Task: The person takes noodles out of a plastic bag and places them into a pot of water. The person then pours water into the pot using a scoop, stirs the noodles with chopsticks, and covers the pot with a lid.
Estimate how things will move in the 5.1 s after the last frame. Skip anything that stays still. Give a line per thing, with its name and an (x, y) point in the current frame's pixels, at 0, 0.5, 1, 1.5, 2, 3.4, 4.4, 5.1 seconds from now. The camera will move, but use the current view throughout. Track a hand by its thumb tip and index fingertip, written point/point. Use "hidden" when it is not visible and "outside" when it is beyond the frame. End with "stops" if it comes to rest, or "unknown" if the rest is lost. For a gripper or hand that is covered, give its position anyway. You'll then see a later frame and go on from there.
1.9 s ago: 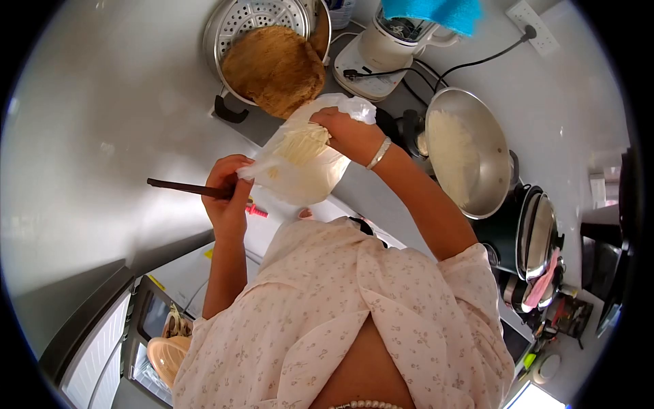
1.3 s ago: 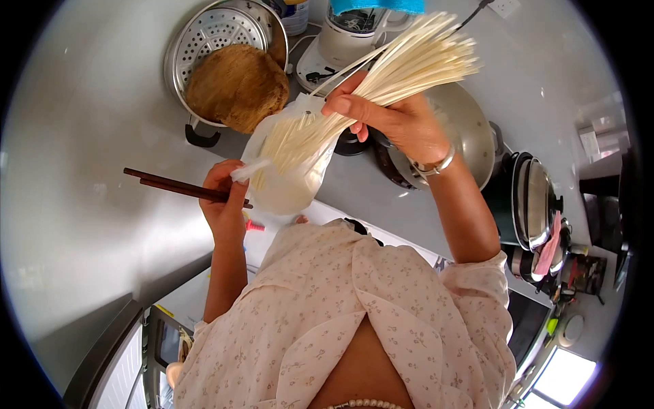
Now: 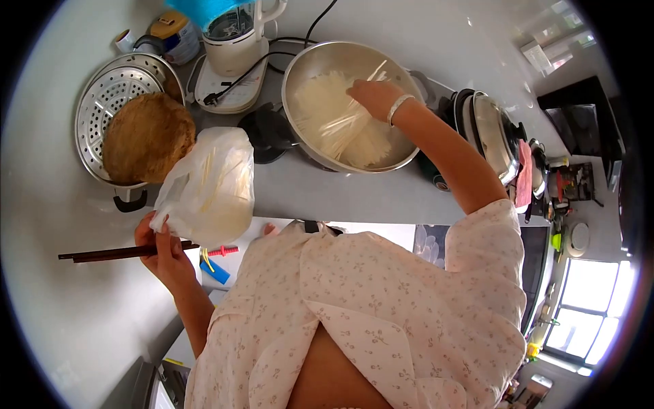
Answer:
pair of dark wooden chopsticks: (127, 253) (119, 258) (116, 282) (117, 284) (117, 287) (122, 202) (131, 171) (151, 189)
left hand: (161, 227)/(151, 216) (157, 230)/(147, 225) (160, 249)/(146, 247) (160, 249)/(151, 248) (160, 251)/(150, 249) (152, 207)/(145, 191) (170, 179)/(164, 158) (173, 194)/(176, 178)
right hand: (366, 100)/(358, 98) (347, 86)/(356, 83) (234, 186)/(221, 179) (222, 162)/(220, 160) (212, 190)/(218, 188) (182, 179)/(178, 171) (174, 161)/(182, 171) (198, 193)/(193, 188)

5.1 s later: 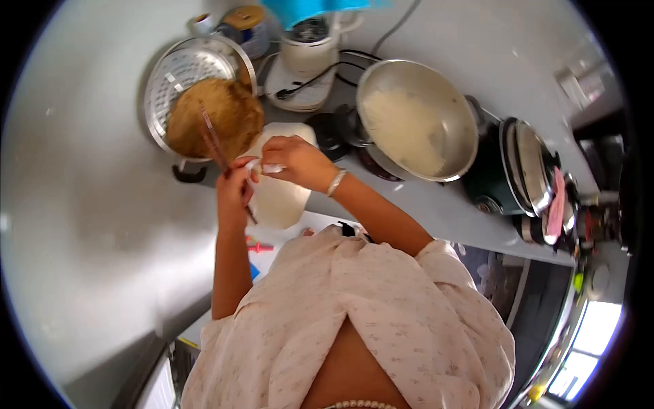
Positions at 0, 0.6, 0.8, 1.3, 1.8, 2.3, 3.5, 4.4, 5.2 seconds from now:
pair of dark wooden chopsticks: (222, 162) (218, 153) (238, 148) (229, 162) (331, 163) (296, 203) (225, 200) (242, 141) (244, 143)
steel pot lid with black knob: (531, 166) (531, 166) (531, 166) (531, 166) (531, 168) (532, 150) (418, 119) stops
left hand: (244, 170)/(249, 157) (224, 160)/(220, 153) (235, 161)/(234, 156) (233, 160)/(229, 144) (340, 161)/(332, 142) (314, 186)/(315, 173) (245, 188)/(249, 180) (252, 165)/(244, 165) (260, 164)/(252, 155)
right hand: (270, 173)/(267, 167) (281, 170)/(278, 163) (304, 170)/(303, 168) (373, 225)/(364, 210) (561, 163)/(572, 155) (557, 137)/(560, 130) (431, 93)/(433, 76) (285, 163)/(281, 154) (294, 156)/(287, 147)

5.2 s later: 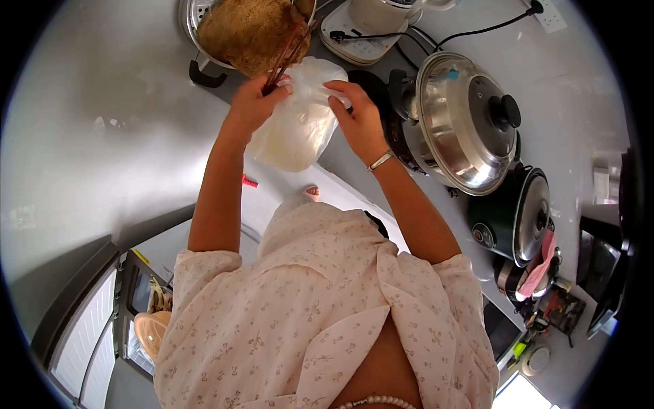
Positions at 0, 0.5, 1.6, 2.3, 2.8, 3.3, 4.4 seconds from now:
white plastic bag of noodles: (296, 118) (297, 120) (294, 122) (297, 118) (306, 127) (304, 126) (295, 125)
pair of dark wooden chopsticks: (284, 61) (283, 75) (232, 154) (250, 198) (276, 201) (279, 205) (271, 201)
left hand: (293, 90)/(286, 78) (292, 132)/(276, 88) (254, 160)/(246, 144) (252, 217)/(258, 164) (260, 221)/(269, 179) (258, 220)/(269, 177) (249, 193)/(255, 158)
right hand: (334, 96)/(330, 85) (316, 112)/(327, 98) (377, 125)/(335, 114) (353, 112)/(388, 76) (332, 163)/(337, 150) (295, 133)/(296, 105) (293, 95)/(296, 77)

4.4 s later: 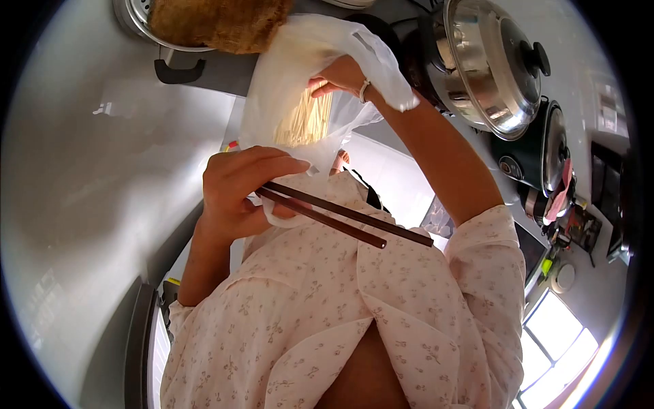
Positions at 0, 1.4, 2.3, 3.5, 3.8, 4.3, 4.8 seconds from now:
white plastic bag of noodles: (309, 94) (311, 103) (351, 103) (338, 95) (321, 91) (300, 91) (286, 88)
pair of dark wooden chopsticks: (337, 216) (352, 235) (393, 115) (322, 52) (266, 36) (286, 16) (262, 14)
left hand: (308, 214)/(295, 165) (311, 226)/(316, 194) (394, 155)/(378, 135) (317, 89)/(305, 27) (259, 66)/(246, 14) (259, 56)/(252, 7) (246, 51)/(238, 15)
right hand: (300, 62)/(295, 39) (369, 157)/(356, 152) (393, 160)/(399, 150) (317, 144)/(313, 121) (287, 135)/(272, 112) (303, 84)/(295, 77) (285, 82)/(290, 73)

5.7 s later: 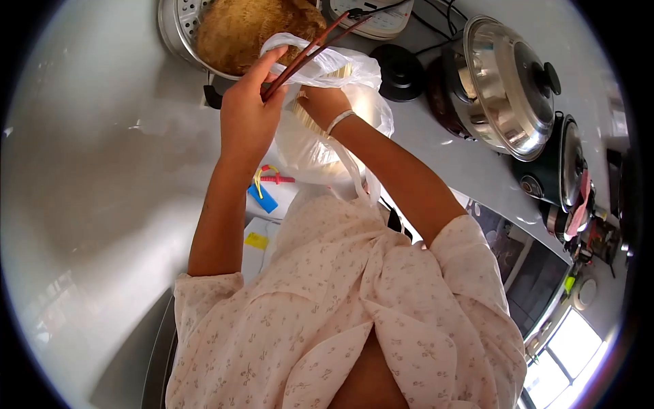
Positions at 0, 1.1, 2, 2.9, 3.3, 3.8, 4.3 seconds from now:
white plastic bag of noodles: (329, 115) (328, 113) (324, 121) (310, 121) (310, 108) (322, 99) (348, 117)
pair of dark wooden chopsticks: (305, 56) (288, 75) (298, 81) (271, 72) (265, 62) (247, 59) (269, 56)
left hand: (283, 86)/(282, 51) (260, 108)/(263, 66) (265, 118)/(275, 73) (251, 99)/(256, 61) (252, 90)/(246, 39) (252, 79)/(249, 76) (274, 91)/(269, 85)
right hand: (299, 96)/(301, 89) (288, 180)/(281, 168) (283, 203)/(281, 166) (310, 98)/(308, 87) (327, 46)/(319, 62) (376, 32)/(359, 32) (444, 165)/(445, 175)

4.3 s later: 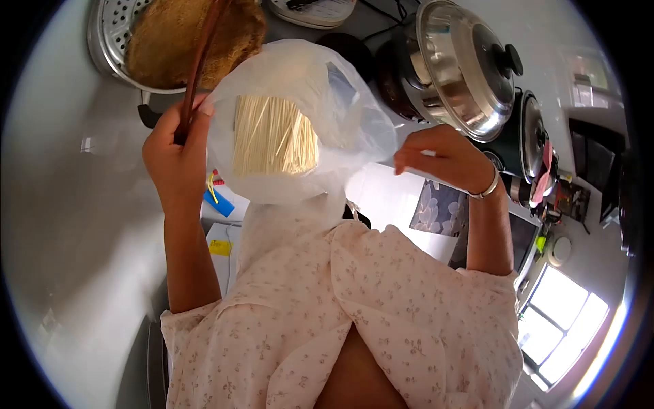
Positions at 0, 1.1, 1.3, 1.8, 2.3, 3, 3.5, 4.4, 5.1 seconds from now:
white plastic bag of noodles: (291, 125) (294, 141) (286, 143) (282, 141) (278, 125) (294, 122) (350, 158) (344, 154) (277, 168)
pair of dark wooden chopsticks: (199, 66) (233, 119) (215, 135) (221, 194) (285, 215) (307, 155) (261, 137) (279, 142) (185, 297)
left hand: (208, 106)/(203, 99) (246, 146)/(240, 138) (230, 154)/(229, 152) (236, 181)/(233, 186) (291, 192)/(284, 201) (326, 153)/(317, 138) (325, 148)/(272, 114) (306, 208)/(302, 170) (254, 285)/(252, 280)
right hand: (400, 163)/(403, 171) (314, 229)/(314, 219) (318, 233)/(318, 234) (302, 200)/(290, 188) (297, 190)/(282, 179) (315, 194)/(304, 186) (371, 236)/(349, 213) (382, 225)/(377, 218) (271, 123)/(243, 112)

